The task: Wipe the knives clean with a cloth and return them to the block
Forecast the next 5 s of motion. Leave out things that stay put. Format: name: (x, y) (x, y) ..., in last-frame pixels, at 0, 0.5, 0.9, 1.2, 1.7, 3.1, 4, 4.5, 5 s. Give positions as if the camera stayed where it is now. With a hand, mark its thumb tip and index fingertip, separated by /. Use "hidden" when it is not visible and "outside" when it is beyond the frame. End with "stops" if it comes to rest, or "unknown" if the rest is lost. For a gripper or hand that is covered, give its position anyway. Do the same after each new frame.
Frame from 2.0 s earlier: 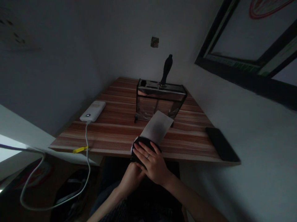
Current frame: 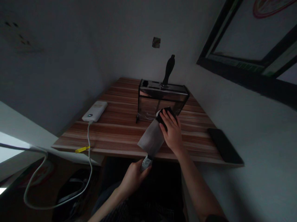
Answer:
black cloth: (167, 117) (152, 140) (145, 153) (146, 153) (153, 137) (157, 129) (147, 151) (152, 138) (161, 123)
left hand: (149, 166)/(148, 169) (149, 167)/(149, 168) (146, 168)/(150, 158) (146, 169)/(149, 166) (149, 166)/(149, 168) (150, 166)/(149, 169) (147, 170)/(148, 173) (150, 166)/(150, 167) (150, 166)/(149, 169)
right hand: (161, 124)/(159, 113) (145, 150)/(141, 138) (139, 166)/(132, 154) (139, 166)/(133, 153) (147, 149)/(141, 136) (151, 139)/(148, 127) (139, 165)/(134, 152) (146, 149)/(141, 137) (155, 132)/(152, 120)

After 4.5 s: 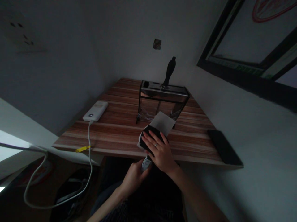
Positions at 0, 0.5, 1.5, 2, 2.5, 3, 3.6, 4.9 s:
black cloth: (152, 139) (161, 124) (160, 128) (146, 153) (149, 146) (157, 130) (166, 116) (147, 152)
right hand: (146, 150)/(141, 138) (155, 133)/(152, 121) (154, 138)/(151, 126) (139, 164)/(134, 152) (142, 158)/(137, 145) (152, 139)/(148, 127) (161, 124)/(160, 113) (140, 164)/(135, 151)

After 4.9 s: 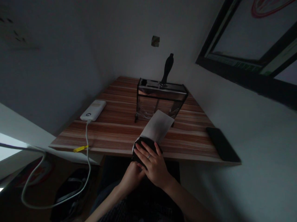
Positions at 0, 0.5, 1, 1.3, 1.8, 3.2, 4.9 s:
black cloth: (146, 150) (148, 146) (154, 132) (161, 121) (165, 115) (145, 151) (198, 124)
right hand: (139, 163)/(134, 150) (142, 158)/(136, 146) (149, 142)/(144, 130) (155, 130)/(152, 119) (158, 123)/(156, 113) (137, 165)/(132, 151) (208, 121)/(203, 119)

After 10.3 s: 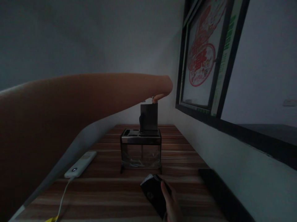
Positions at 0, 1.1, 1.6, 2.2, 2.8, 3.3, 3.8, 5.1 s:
steel cleaver with patterned handle: hidden (151, 141) (151, 143) (150, 146) (150, 146) (143, 146) stops
black cloth: (155, 192) (156, 193) (156, 194) (155, 193) (156, 193) (172, 181) (180, 191) (185, 197)
right hand: (164, 183)/(162, 181) (164, 184)/(162, 183) (164, 185)/(162, 183) (164, 183)/(162, 183) (164, 184)/(161, 181) (178, 178)/(175, 176) (183, 205)/(176, 192) (159, 150)/(158, 139)

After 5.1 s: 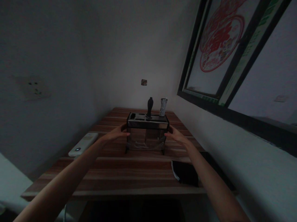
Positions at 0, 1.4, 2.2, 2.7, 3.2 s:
steel cleaver with patterned handle: (155, 129) (179, 130) (188, 132) stops
clear knife block with black frame: (147, 133) (171, 132) (180, 134) stops
left hand: (130, 134)/(134, 124) (156, 134)/(156, 122) (166, 135)/(166, 125) (167, 136)/(165, 125) (167, 138)/(165, 125)
right hand: (164, 134)/(162, 124) (189, 133)/(186, 127) (198, 136)/(196, 130) (198, 136)/(196, 131) (203, 136)/(200, 131)

